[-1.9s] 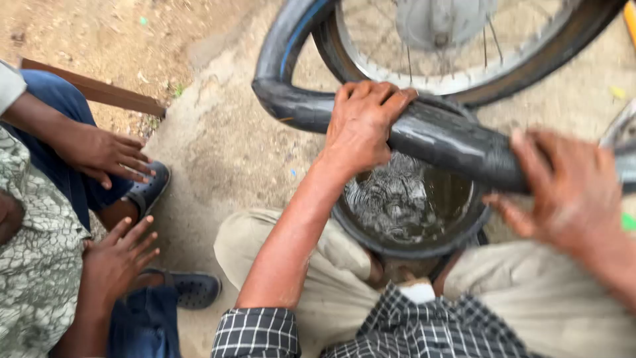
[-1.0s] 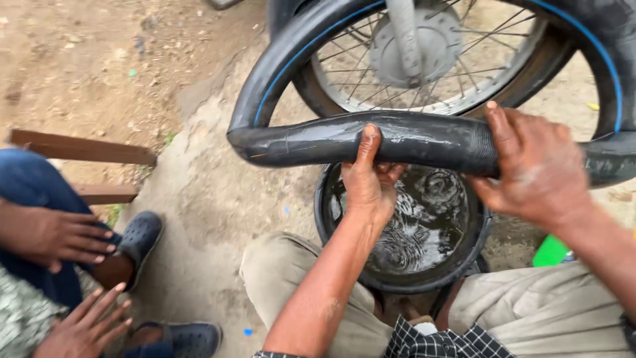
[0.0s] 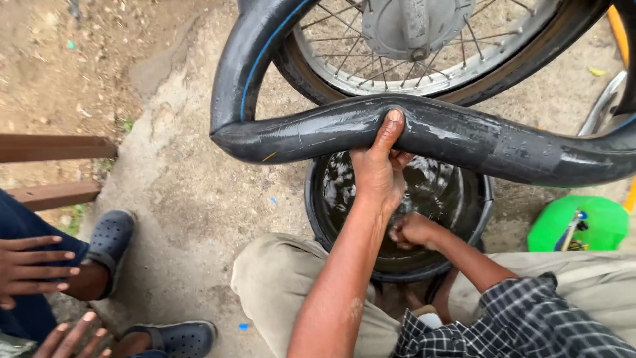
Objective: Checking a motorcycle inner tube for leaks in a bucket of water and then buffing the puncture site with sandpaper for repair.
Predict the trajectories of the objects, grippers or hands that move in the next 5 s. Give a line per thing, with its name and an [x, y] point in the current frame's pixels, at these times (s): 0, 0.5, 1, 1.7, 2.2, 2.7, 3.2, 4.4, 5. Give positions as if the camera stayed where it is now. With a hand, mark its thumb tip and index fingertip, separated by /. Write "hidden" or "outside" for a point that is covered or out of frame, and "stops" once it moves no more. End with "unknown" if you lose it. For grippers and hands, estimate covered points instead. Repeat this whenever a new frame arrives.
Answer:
black inner tube with blue stripe: [417, 127] [381, 125] [381, 125] [366, 121] [368, 116] [381, 119] [429, 122] [456, 142] [451, 138]
left hand: [396, 117]/[393, 113] [407, 122]/[403, 114] [411, 119]/[411, 113] [397, 107]/[399, 104] [402, 105]/[399, 102] [415, 109]/[396, 97] [418, 96]/[404, 85] [462, 111]/[431, 86] [459, 93]/[429, 88]
right hand: [397, 239]/[410, 235] [498, 146]/[476, 140] [513, 134]/[489, 126] [442, 154]/[463, 115] [449, 183]/[466, 106] [448, 178]/[460, 89] [433, 259]/[429, 249] [557, 246]/[558, 242] [546, 223]/[555, 215]

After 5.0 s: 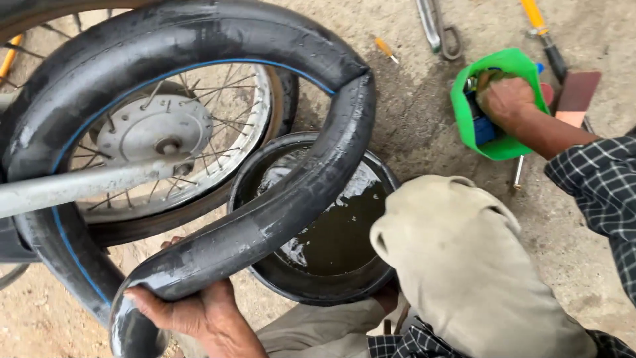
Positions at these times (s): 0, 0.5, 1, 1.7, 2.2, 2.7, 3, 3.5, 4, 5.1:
black inner tube with blue stripe: [219, 251] [209, 249] [152, 293] [143, 301] [132, 313] [132, 316] [135, 312] [125, 319] [126, 324] [132, 319]
thin wooden marker stick: hidden hidden hidden hidden hidden hidden outside [130, 346] [139, 340] [150, 325]
left hand: [129, 294]/[156, 254] [118, 294]/[143, 248] [106, 313]/[120, 282] [127, 305]/[138, 278] [114, 321]/[126, 290] [114, 324]/[127, 293] [117, 319]/[129, 290] [110, 323]/[119, 304] [109, 327]/[121, 304] [113, 321]/[125, 298]

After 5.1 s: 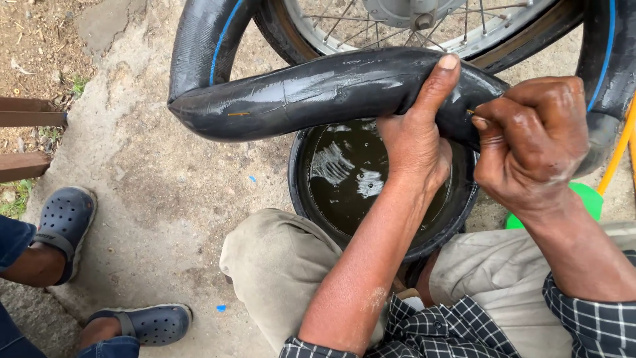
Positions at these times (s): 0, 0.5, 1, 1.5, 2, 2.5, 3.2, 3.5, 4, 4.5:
black inner tube with blue stripe: [397, 82] [397, 84] [398, 87] [389, 109] [401, 202] [396, 196] [382, 168] [378, 158] [373, 155] [372, 157]
thin wooden marker stick: [471, 111] [475, 115] [479, 119] [473, 144] hidden hidden hidden hidden hidden hidden
left hand: [449, 67]/[429, 58] [448, 69]/[429, 66] [448, 71]/[425, 63] [446, 99]/[419, 83] [431, 221]/[421, 204] [321, 166]/[330, 141] [339, 165]/[335, 153] [337, 144]/[337, 146] [337, 134]/[337, 137] [337, 136]/[336, 137]
right hand: [480, 113]/[486, 115] [468, 111]/[468, 109] [472, 129]/[493, 108] [477, 163]/[505, 122] [465, 234]/[433, 170] [460, 213]/[431, 173] [416, 185]/[401, 156] [410, 167]/[398, 144] [407, 160]/[410, 154] [406, 164]/[410, 161]

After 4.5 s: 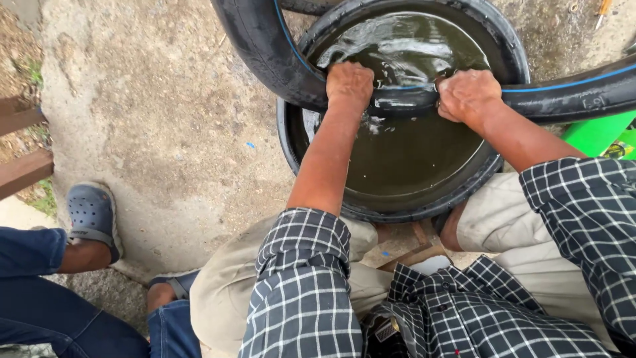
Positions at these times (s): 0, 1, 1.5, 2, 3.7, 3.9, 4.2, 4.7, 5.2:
black inner tube with blue stripe: [405, 101] [403, 103] [382, 125] [274, 41] [385, 120] [386, 112] [368, 118] [358, 111] [357, 112]
yellow-handled valve tool: [603, 10] [603, 10] [603, 10] [603, 10] hidden hidden [341, 66] [327, 66] [322, 66]
left hand: [361, 80]/[360, 80] [360, 85]/[359, 86] [323, 120]/[321, 99] [344, 103]/[330, 78] [334, 88]/[327, 85] [334, 81]/[328, 82] [329, 84]/[328, 86] [325, 83]/[323, 78] [324, 84]/[323, 83]
right hand: [447, 106]/[452, 100] [444, 108]/[445, 95] [426, 149]/[412, 106] [431, 91]/[433, 58] unknown

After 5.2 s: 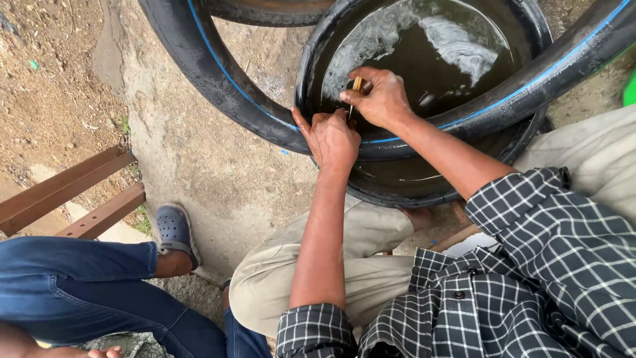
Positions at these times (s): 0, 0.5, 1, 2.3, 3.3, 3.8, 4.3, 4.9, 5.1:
yellow-handled valve tool: [355, 92] [358, 92] [361, 98] [356, 91] [357, 92] [356, 100] [356, 103] [360, 84] [368, 71]
left hand: [347, 123]/[346, 122] [348, 126]/[348, 124] [350, 129]/[351, 123] [350, 124]/[348, 121] [357, 112]/[350, 119] [356, 112]/[349, 116] [355, 110]/[348, 117] [353, 115]/[346, 121] [358, 104]/[351, 108]
right hand: [344, 96]/[350, 75] [350, 100]/[348, 79] [350, 96]/[350, 81] [346, 88]/[345, 72] [352, 92]/[346, 70] [349, 87]/[349, 60] [348, 86]/[345, 71] [350, 87]/[348, 67] [355, 90]/[361, 47]

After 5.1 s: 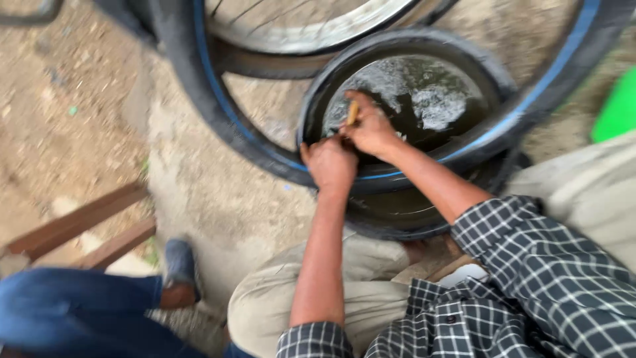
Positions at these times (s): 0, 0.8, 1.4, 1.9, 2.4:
black inner tube with blue stripe: [383, 179] [325, 156] [335, 151] [473, 162] [175, 136]
yellow-handled valve tool: [352, 113] outside outside outside outside
left hand: [346, 142]/[341, 146] [417, 167]/[403, 117] [413, 163]/[410, 129] [431, 191]/[432, 155] outside/[76, 321]
right hand: [342, 130]/[343, 94] outside outside outside unknown

